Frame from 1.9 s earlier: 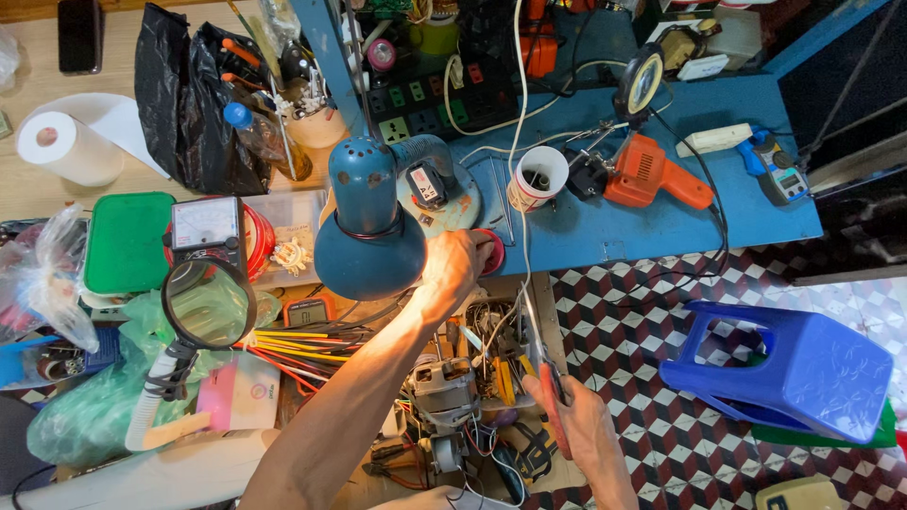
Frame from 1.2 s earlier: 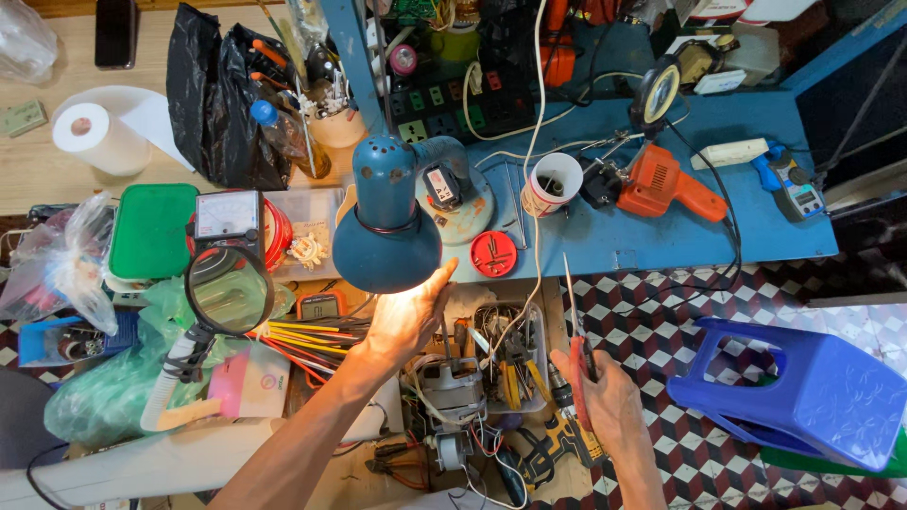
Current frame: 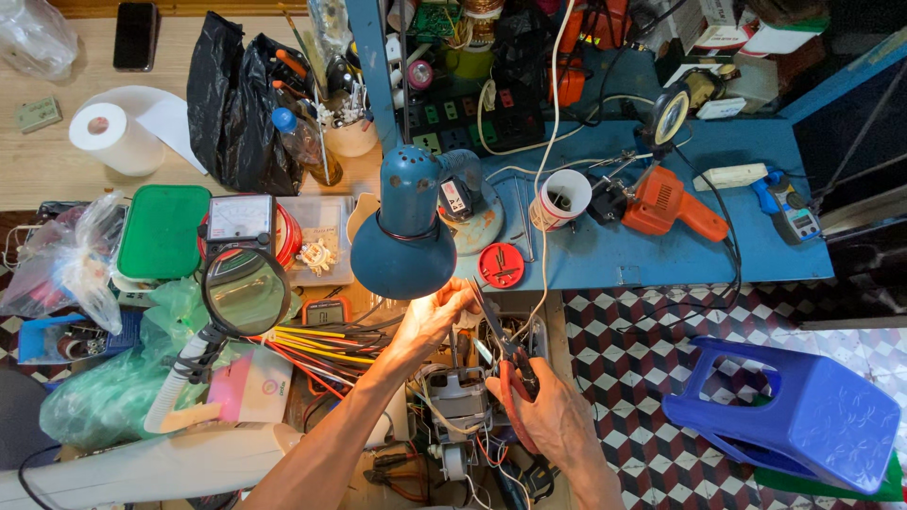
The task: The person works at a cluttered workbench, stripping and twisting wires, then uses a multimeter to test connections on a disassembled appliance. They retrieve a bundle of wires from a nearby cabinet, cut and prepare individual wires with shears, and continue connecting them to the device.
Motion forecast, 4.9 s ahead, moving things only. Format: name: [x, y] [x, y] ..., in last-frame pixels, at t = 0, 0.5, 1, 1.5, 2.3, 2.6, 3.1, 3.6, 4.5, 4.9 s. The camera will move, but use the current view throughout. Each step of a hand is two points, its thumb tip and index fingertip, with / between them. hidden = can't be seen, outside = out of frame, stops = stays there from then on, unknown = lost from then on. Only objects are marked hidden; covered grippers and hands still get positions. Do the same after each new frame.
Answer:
red-handled shears: [510, 371] [515, 368] [579, 370] [665, 289] [680, 260] stops
thin black heat-shrink tube: [479, 288] [489, 279] [482, 276] [526, 281] [581, 287] [584, 266] [584, 235] [594, 255] stops
beige sleeved motor wire: [441, 417] [441, 417] [441, 417] [441, 417] [441, 417] [441, 417] [441, 417] [441, 417] [458, 409] [447, 404]
left hand: [472, 291]/[478, 298] [474, 293]/[477, 297] [465, 291]/[466, 294] [549, 316]/[571, 298] [574, 252]/[570, 252] [571, 281]/[547, 264] [337, 383]/[342, 362] [318, 402]/[345, 407] [459, 371]/[457, 362] [453, 367]/[455, 363]
right hand: [492, 382]/[523, 383] [496, 383]/[532, 388] [556, 364]/[573, 400] [644, 306]/[671, 313] [591, 329]/[577, 327] [598, 293]/[596, 294] [591, 253]/[597, 256] [562, 320]/[569, 307] [526, 429]/[525, 416] [548, 305]/[550, 301]

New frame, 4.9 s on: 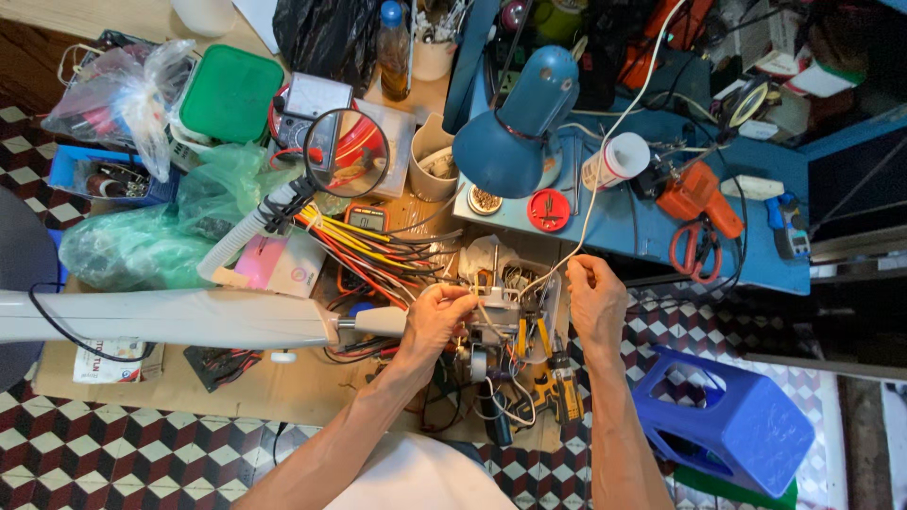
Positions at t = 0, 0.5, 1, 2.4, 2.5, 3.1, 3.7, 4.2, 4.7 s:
beige sleeved motor wire: [483, 315] [482, 315] [486, 317] [487, 317] [488, 319] [486, 319] [488, 321] [479, 307] [465, 303]
left hand: [475, 298]/[474, 297] [462, 300]/[456, 299] [453, 302]/[461, 297] [480, 295]/[487, 300] [479, 296]/[486, 300] [477, 294]/[485, 296] [479, 294]/[484, 296] [472, 294]/[472, 293] [462, 304]/[462, 306]
right hand: [574, 263]/[573, 261] [554, 208]/[554, 206] [541, 209]/[546, 208] [520, 260]/[521, 250] [507, 264]/[509, 255] [500, 268]/[499, 260] [499, 272]/[498, 260] [486, 291]/[493, 262] [472, 307]/[470, 300]

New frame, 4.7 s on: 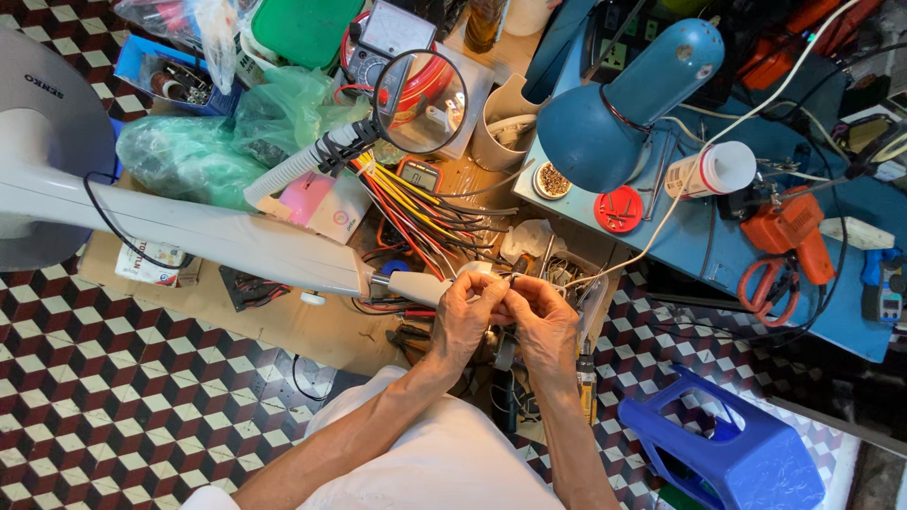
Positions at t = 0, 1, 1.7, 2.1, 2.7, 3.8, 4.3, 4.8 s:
beige sleeved motor wire: [509, 288] [495, 300] [493, 308] [487, 307] [486, 309] [498, 296] stops
left hand: [500, 283]/[499, 285] [483, 279]/[488, 283] [485, 288]/[488, 289] [479, 281]/[488, 288] [478, 308]/[478, 308] [493, 294]/[493, 285] [492, 289]/[496, 282] [497, 290]/[501, 283]
right hand: [510, 290]/[509, 282] [504, 314]/[511, 311] [497, 308]/[501, 299] [494, 308]/[494, 305] [488, 319]/[491, 316] [524, 308]/[522, 304] [500, 295]/[503, 286] [508, 296]/[512, 288]

